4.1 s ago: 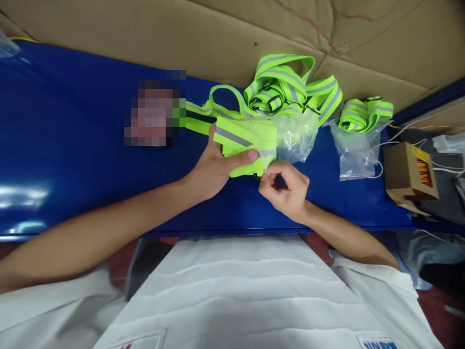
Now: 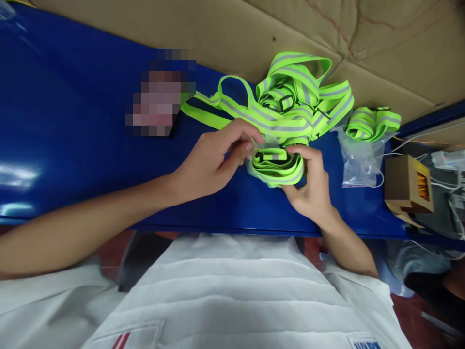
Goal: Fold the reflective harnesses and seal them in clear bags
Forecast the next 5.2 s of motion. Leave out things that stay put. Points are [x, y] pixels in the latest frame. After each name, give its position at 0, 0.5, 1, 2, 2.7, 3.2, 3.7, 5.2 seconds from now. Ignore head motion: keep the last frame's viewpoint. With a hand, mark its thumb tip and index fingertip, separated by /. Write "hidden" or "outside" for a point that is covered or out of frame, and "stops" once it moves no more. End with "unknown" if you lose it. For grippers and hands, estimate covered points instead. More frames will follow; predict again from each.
rolled neon-green reflective harness: [278, 167] [288, 160] [301, 168] [331, 143] [357, 133] [326, 150] [304, 173] [284, 176]
clear zip bag: [260, 155] [248, 168] [242, 200] [271, 111] [288, 111] [268, 135] [243, 166] [223, 204]
left hand: [252, 149]/[260, 146] [264, 167]/[257, 149] [265, 148]/[260, 153] [252, 116]/[247, 130] [263, 147]/[261, 126] [244, 102]/[246, 115] [253, 128]/[253, 118] [269, 184]/[267, 173]
right hand: [278, 178]/[285, 151] [293, 168]/[304, 138] [313, 167]/[303, 151] [335, 151]/[340, 129] [355, 142]/[368, 124] [334, 154]/[344, 129] [312, 177]/[312, 143] [285, 179]/[289, 149]

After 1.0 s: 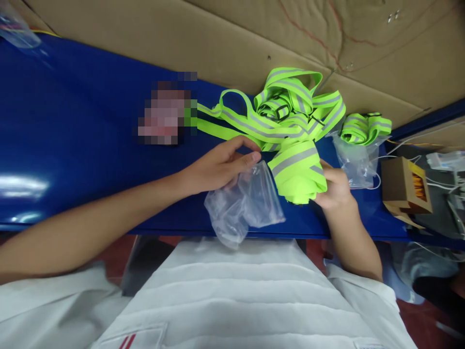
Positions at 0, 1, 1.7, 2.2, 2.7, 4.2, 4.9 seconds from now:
rolled neon-green reflective harness: [298, 172] [325, 148] [348, 139] [321, 155] [302, 176] [283, 180] [277, 190]
clear zip bag: [243, 204] [268, 120] [284, 120] [266, 142] [244, 171] [226, 207] [221, 217]
left hand: [264, 154]/[259, 159] [251, 126]/[247, 138] [262, 153]/[259, 134] [244, 114]/[246, 124] [252, 136]/[252, 126] [269, 187]/[267, 177] [269, 200]/[268, 171]
right hand: [309, 170]/[300, 156] [329, 155]/[333, 135] [347, 147]/[357, 130] [328, 158]/[336, 135] [309, 180]/[308, 148] [284, 182]/[287, 154] [274, 188]/[275, 163]

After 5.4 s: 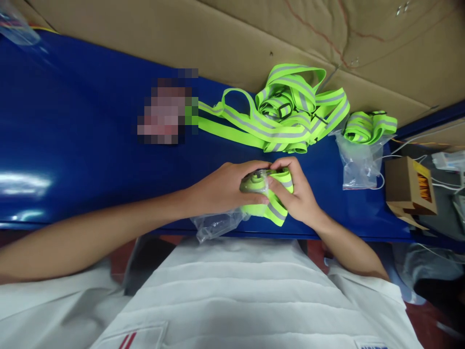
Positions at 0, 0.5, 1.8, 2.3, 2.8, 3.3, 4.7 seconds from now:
rolled neon-green reflective harness: [269, 195] [268, 188] [277, 177] [275, 178] [270, 187] [272, 186] [261, 200]
clear zip bag: [222, 219] [221, 219] [233, 203] [234, 201] [223, 208] [227, 211] [230, 211]
left hand: [273, 201]/[274, 171] [270, 191]/[268, 162] [260, 191]/[268, 165] [266, 200]/[271, 160] [266, 195]/[270, 175] [271, 206]/[271, 172] [276, 180]/[271, 182]
right hand: [268, 179]/[272, 171] [272, 220]/[271, 159] [273, 197]/[275, 152] [268, 197]/[279, 151] [270, 201]/[271, 173] [273, 196]/[269, 177] [273, 187]/[269, 187]

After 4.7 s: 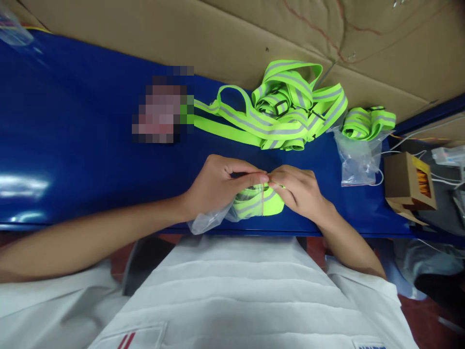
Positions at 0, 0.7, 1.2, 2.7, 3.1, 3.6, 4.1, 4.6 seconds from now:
rolled neon-green reflective harness: [258, 198] [266, 178] [261, 173] [266, 172] [258, 172] [264, 184] [264, 198] [264, 184]
clear zip bag: [227, 209] [229, 204] [228, 199] [251, 188] [240, 179] [250, 188] [252, 197] [249, 188]
left hand: [272, 178]/[268, 180] [263, 196]/[261, 162] [261, 182]/[260, 146] [257, 201]/[270, 167] [253, 193]/[248, 148] [258, 200]/[258, 168] [265, 207]/[263, 181] [264, 204]/[260, 164]
right hand: [270, 185]/[266, 185] [275, 190]/[274, 163] [265, 181]/[273, 163] [267, 168]/[274, 168] [267, 181]/[271, 163] [266, 191]/[272, 162] [273, 189]/[266, 183] [271, 183]/[273, 167]

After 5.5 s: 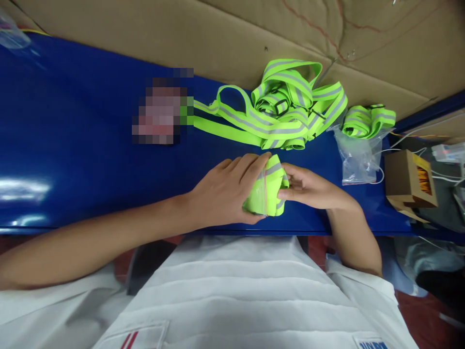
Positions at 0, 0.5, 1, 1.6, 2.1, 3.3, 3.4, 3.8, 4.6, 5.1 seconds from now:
rolled neon-green reflective harness: [264, 188] [266, 193] [262, 195] [262, 198] [252, 199] [227, 223] [223, 226] [230, 194] [237, 191] [241, 189]
clear zip bag: [253, 196] [255, 201] [254, 202] [256, 205] [231, 208] [236, 218] [236, 219] [236, 187] [238, 185] [242, 183]
left hand: [260, 209]/[269, 157] [258, 207]/[278, 157] [258, 206]/[280, 156] [264, 208]/[290, 167] [262, 211]/[254, 185] [273, 214]/[266, 202] [274, 216]/[266, 205] [264, 170]/[249, 164] [257, 152]/[235, 153] [238, 148]/[228, 147]
right hand: [278, 197]/[270, 179] [270, 195]/[264, 182] [260, 190]/[262, 178] [257, 200]/[266, 185] [265, 204]/[267, 188] [245, 216]/[263, 191] [241, 216]/[260, 190] [279, 180]/[272, 179] [280, 175]/[278, 159] [280, 169]/[281, 164]

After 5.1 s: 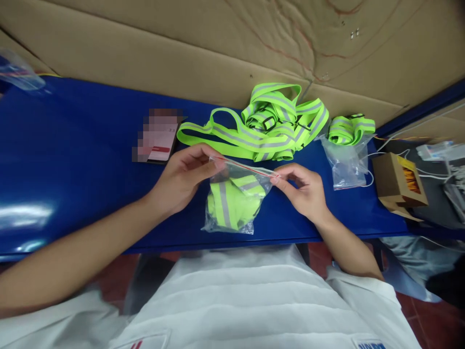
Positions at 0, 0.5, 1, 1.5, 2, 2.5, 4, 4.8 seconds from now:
rolled neon-green reflective harness: [235, 202] [228, 207] [226, 221] [226, 209] [232, 208] [229, 204] [234, 214] [232, 218]
clear zip bag: [235, 196] [227, 202] [232, 214] [232, 202] [233, 199] [231, 196] [234, 206] [234, 212]
left hand: [229, 165]/[220, 164] [232, 158]/[231, 169] [242, 214]/[253, 179] [243, 201]/[247, 175] [240, 175]/[237, 177] [226, 159]/[227, 164] [238, 169]/[237, 173] [246, 182]/[239, 182]
right hand: [270, 180]/[271, 175] [265, 200]/[254, 192] [275, 224]/[284, 213] [278, 198]/[285, 191] [269, 186]/[268, 185] [271, 182]/[276, 183] [262, 187]/[267, 189] [259, 194]/[263, 191]

